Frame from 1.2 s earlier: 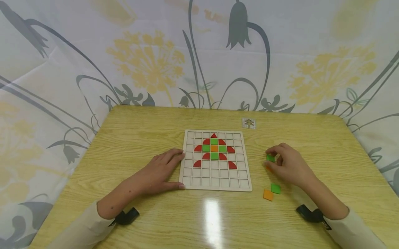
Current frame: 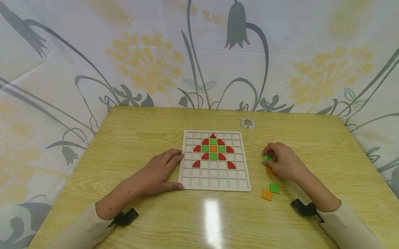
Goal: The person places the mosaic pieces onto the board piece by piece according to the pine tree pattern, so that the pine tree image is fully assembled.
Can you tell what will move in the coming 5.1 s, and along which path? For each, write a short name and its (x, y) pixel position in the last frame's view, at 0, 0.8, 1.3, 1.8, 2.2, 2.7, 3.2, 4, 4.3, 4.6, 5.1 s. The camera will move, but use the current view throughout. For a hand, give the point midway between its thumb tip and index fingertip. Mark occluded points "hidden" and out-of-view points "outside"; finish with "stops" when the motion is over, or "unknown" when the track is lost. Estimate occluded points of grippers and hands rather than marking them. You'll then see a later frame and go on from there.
green square tile: (268, 158) (238, 155) (210, 160) (204, 162) stops
green square tile: hidden (286, 153) (286, 153) (286, 153) (286, 153) (286, 153) (287, 153) (287, 153) (287, 154) (271, 153) (241, 157)
right hand: (264, 159) (240, 155) (213, 159) (206, 161) (207, 163) (237, 156) (276, 152) (284, 153) (282, 155) (269, 153) (242, 157)

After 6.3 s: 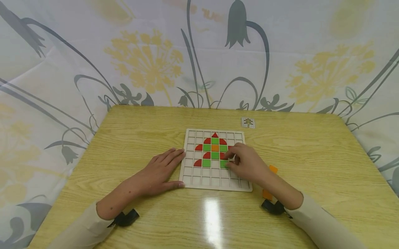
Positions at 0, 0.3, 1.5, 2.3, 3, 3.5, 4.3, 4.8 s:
orange square tile: (274, 169) (273, 169) (272, 169) (246, 162) (217, 159) (214, 162) stops
right hand: (228, 162) (244, 161) (270, 168) (245, 162) (220, 157) (216, 160) (240, 163) (264, 174)

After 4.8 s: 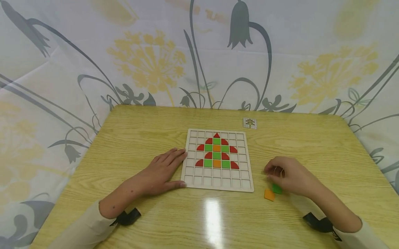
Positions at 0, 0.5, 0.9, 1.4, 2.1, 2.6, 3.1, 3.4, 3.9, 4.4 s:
green square tile: (277, 189) (277, 189) (276, 187) (264, 175) (225, 171) (217, 172) stops
right hand: (265, 174) (273, 184) (275, 188) (264, 175) (228, 170) (218, 170) (220, 172) (234, 173) (259, 184) (263, 195)

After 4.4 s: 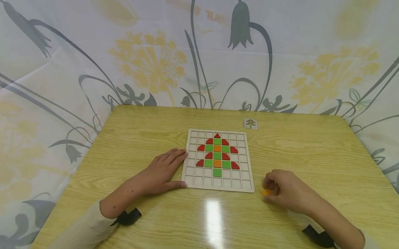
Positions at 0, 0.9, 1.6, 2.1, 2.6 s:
orange square tile: (267, 193) (266, 197) (238, 181) (218, 181) (216, 182)
right hand: (263, 195) (264, 199) (238, 181) (220, 178) (219, 182)

